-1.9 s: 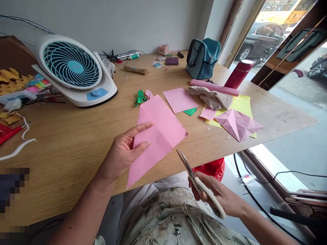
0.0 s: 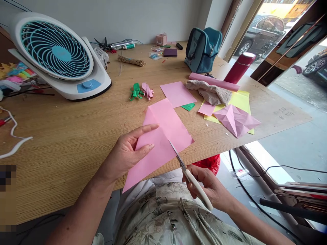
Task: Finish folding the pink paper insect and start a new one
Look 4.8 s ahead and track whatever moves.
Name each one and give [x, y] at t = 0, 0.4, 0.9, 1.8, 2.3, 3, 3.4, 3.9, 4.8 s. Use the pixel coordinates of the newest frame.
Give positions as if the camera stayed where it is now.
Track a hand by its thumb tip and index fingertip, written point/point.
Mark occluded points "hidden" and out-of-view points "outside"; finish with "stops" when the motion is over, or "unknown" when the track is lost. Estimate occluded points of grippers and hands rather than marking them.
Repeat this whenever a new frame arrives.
pink paper sheet with diagonal fold: [156, 141] [158, 144] [158, 143] [159, 151] [158, 153] [158, 154] [158, 154] [157, 155] [145, 150]
white-handled scissors: [186, 171] [185, 170] [184, 168] [183, 168] [183, 169] [183, 171] [182, 171] [182, 171] [205, 183]
left hand: [155, 145]/[156, 127] [157, 148]/[159, 130] [158, 148]/[159, 128] [161, 151]/[161, 125] [161, 151]/[159, 124] [162, 152]/[159, 125] [161, 152]/[158, 126] [160, 152]/[157, 125] [148, 147]/[144, 118]
right hand: [184, 186]/[186, 187] [183, 183]/[184, 184] [183, 181]/[183, 184] [181, 177]/[180, 180] [179, 178]/[178, 181] [180, 180]/[180, 184] [177, 179]/[177, 182] [177, 179]/[178, 183] [212, 199]/[200, 199]

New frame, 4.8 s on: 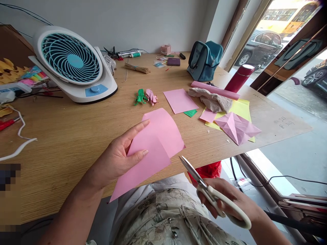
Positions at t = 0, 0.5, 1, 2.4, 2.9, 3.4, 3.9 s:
pink paper sheet with diagonal fold: [149, 153] [158, 164] [159, 165] [160, 170] [160, 172] [161, 176] [160, 178]
white-handled scissors: [207, 189] [190, 173] [187, 173] [183, 168] [182, 168] [183, 167] [181, 165]
left hand: [152, 151]/[148, 123] [161, 157]/[158, 131] [160, 159]/[157, 132] [160, 164]/[160, 132] [160, 164]/[160, 131] [162, 167]/[162, 134] [162, 169]/[164, 136]
right hand: [214, 205]/[202, 205] [193, 184]/[187, 187] [188, 187]/[181, 187] [180, 179]/[182, 186] [180, 178]/[179, 185] [179, 176]/[181, 184] [178, 174]/[181, 182]

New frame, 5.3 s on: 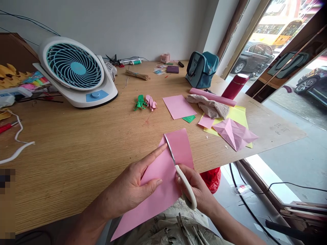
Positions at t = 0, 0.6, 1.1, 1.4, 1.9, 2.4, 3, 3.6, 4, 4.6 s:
pink paper sheet with diagonal fold: [158, 189] [159, 190] [153, 178] [156, 173] [151, 176] [151, 177] [149, 183] [144, 184] stops
white-handled scissors: [178, 169] [178, 163] [188, 151] [180, 151] [173, 162] [173, 162] [165, 166] [162, 166] stops
left hand: [158, 178]/[163, 145] [160, 179]/[164, 148] [156, 167]/[159, 146] [158, 163]/[161, 145] [152, 145]/[149, 140] [152, 144]/[150, 148] [148, 148]/[146, 153] [145, 150]/[142, 156] stops
right hand: [173, 177]/[177, 186] [176, 170]/[178, 179] [187, 156]/[183, 163] [169, 172]/[173, 161] [163, 177]/[169, 169] [168, 174]/[172, 172] [164, 178]/[173, 176] [161, 179]/[172, 177] stops

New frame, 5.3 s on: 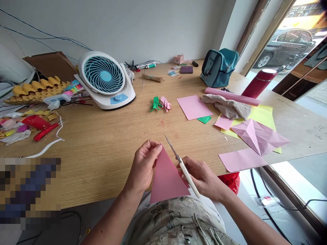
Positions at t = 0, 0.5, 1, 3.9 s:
pink paper sheet with diagonal fold: [167, 180] [169, 179] [169, 181] [150, 145]
white-handled scissors: [182, 165] [180, 159] [177, 160] [224, 116]
left hand: [164, 145]/[160, 151] [164, 140]/[159, 143] [168, 143]/[163, 148] [146, 124]/[144, 123]
right hand: [181, 172]/[182, 174] [177, 168]/[178, 168] [178, 172]/[183, 171] [222, 115]/[224, 115]

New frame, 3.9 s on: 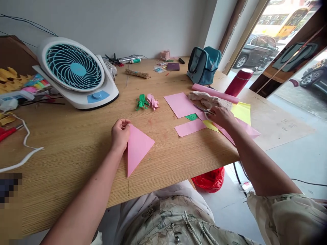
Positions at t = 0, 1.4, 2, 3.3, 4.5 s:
pink paper sheet with diagonal fold: [137, 147] [158, 137] [154, 136] [151, 142] [152, 132]
left hand: [131, 125]/[129, 123] [151, 139]/[150, 130] [143, 136]/[145, 130] [143, 129]/[146, 130] [146, 136]/[144, 130]
right hand: [208, 113]/[210, 112] [156, 123]/[154, 122] [159, 128]/[156, 127] [164, 126]/[159, 128] [166, 122]/[163, 123]

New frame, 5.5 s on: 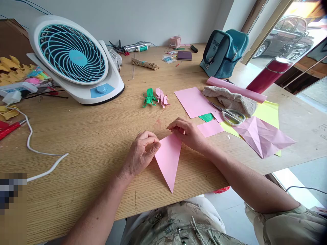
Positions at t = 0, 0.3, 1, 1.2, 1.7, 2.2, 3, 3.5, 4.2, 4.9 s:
pink paper sheet with diagonal fold: [169, 157] [165, 157] [167, 144] [168, 145] [162, 148] [158, 162] [160, 150] [170, 150] stops
left hand: [163, 142]/[161, 149] [160, 144]/[157, 148] [155, 145]/[157, 146] [154, 143]/[157, 143] [147, 139]/[147, 139] [158, 145]/[159, 142] [145, 142]/[151, 135] [161, 156]/[167, 155] [167, 152]/[167, 155] [164, 148]/[162, 153]
right hand: [174, 130]/[169, 132] [172, 130]/[167, 130] [173, 140]/[175, 139] [173, 137]/[176, 137] [183, 126]/[172, 127] [169, 150]/[154, 136] [166, 147]/[164, 148] [185, 150]/[180, 149] [191, 145]/[188, 147] [192, 145]/[190, 145]

